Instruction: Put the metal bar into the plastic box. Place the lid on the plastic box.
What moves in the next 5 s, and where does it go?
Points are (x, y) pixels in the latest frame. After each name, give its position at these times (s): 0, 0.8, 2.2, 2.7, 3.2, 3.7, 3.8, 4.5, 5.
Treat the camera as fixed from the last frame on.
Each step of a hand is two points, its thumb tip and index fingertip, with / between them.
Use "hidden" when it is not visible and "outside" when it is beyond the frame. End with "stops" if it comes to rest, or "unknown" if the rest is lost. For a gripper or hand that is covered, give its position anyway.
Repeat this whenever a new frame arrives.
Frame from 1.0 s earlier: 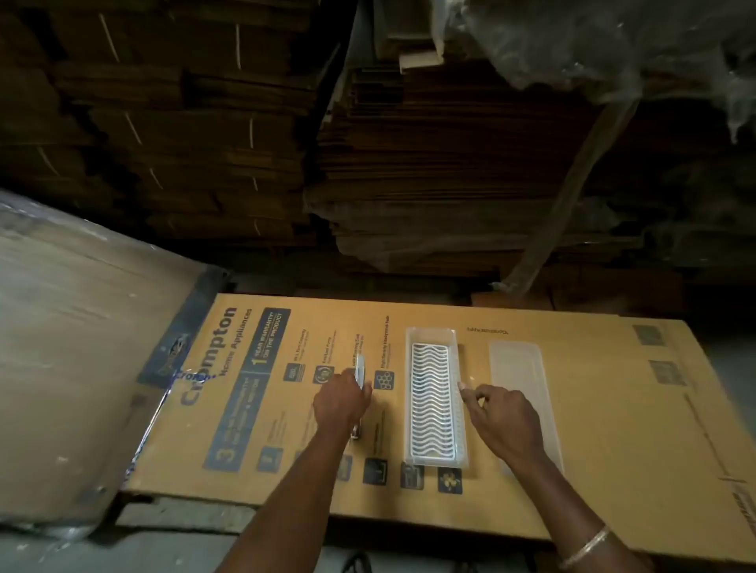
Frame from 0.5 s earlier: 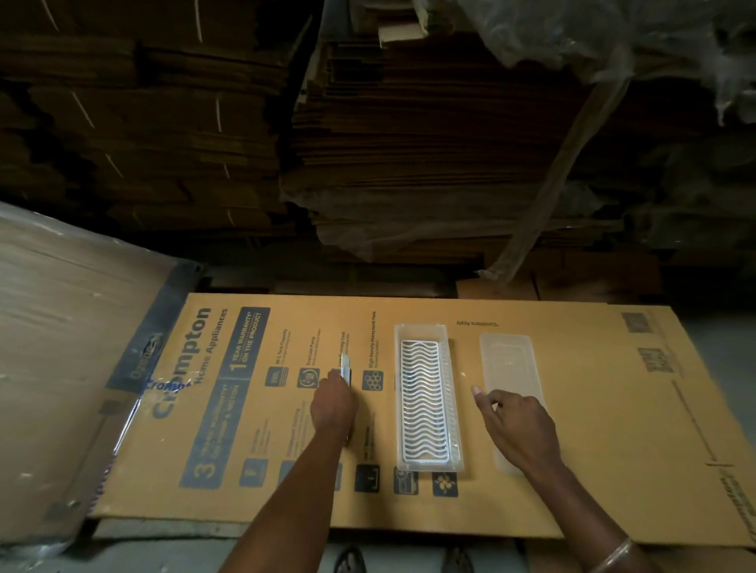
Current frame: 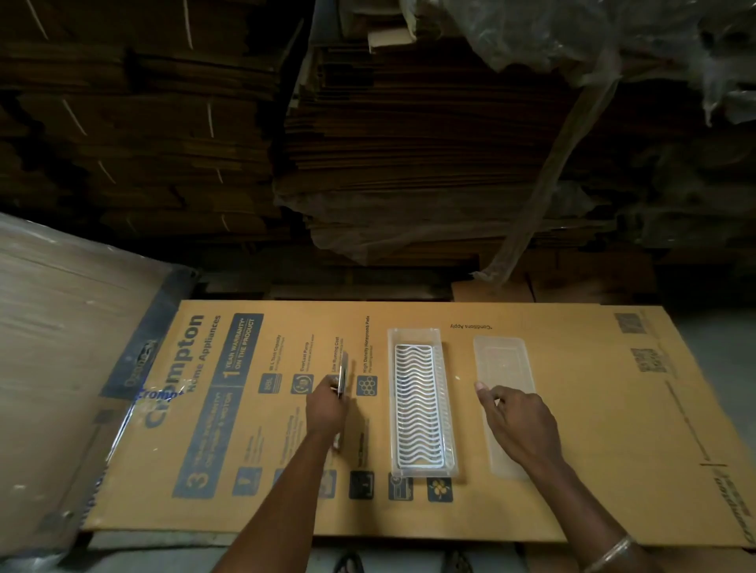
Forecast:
silver metal bar (utility knife): (340, 396) (386, 386) (434, 398) (422, 388) (420, 386) (422, 404) stops
translucent plastic lid: (508, 404) (508, 404) (508, 404) (508, 404) (508, 404) (512, 405) (514, 406) (425, 402) (421, 404)
left hand: (344, 397)/(340, 391) (387, 375)/(387, 365) (432, 393)/(429, 400) (410, 379)/(411, 383) (406, 380)/(409, 379) (389, 421)/(381, 420) (391, 429)/(388, 428) (384, 455)/(394, 429) (399, 469)/(391, 442)
right hand: (482, 384)/(484, 405) (470, 375)/(472, 391) (516, 397)/(515, 425) (541, 410)/(541, 438) (504, 423)/(517, 419) (482, 434)/(532, 405) (479, 429)/(532, 400) (393, 437)/(435, 387) (447, 423)/(443, 383)

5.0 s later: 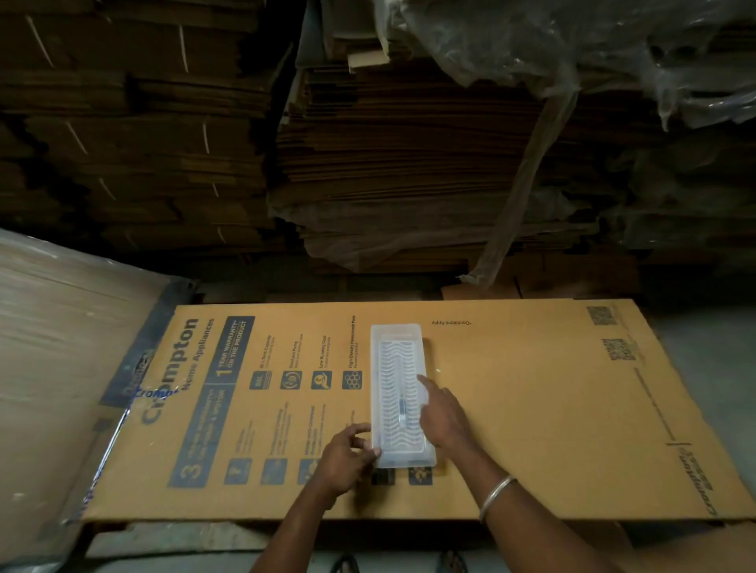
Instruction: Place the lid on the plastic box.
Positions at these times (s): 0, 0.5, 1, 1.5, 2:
left hand: (379, 453)/(373, 429) (386, 424)/(373, 408) (382, 320)/(377, 332) stops
right hand: (424, 409)/(421, 373) (419, 408)/(428, 405) (423, 410)/(431, 407) stops

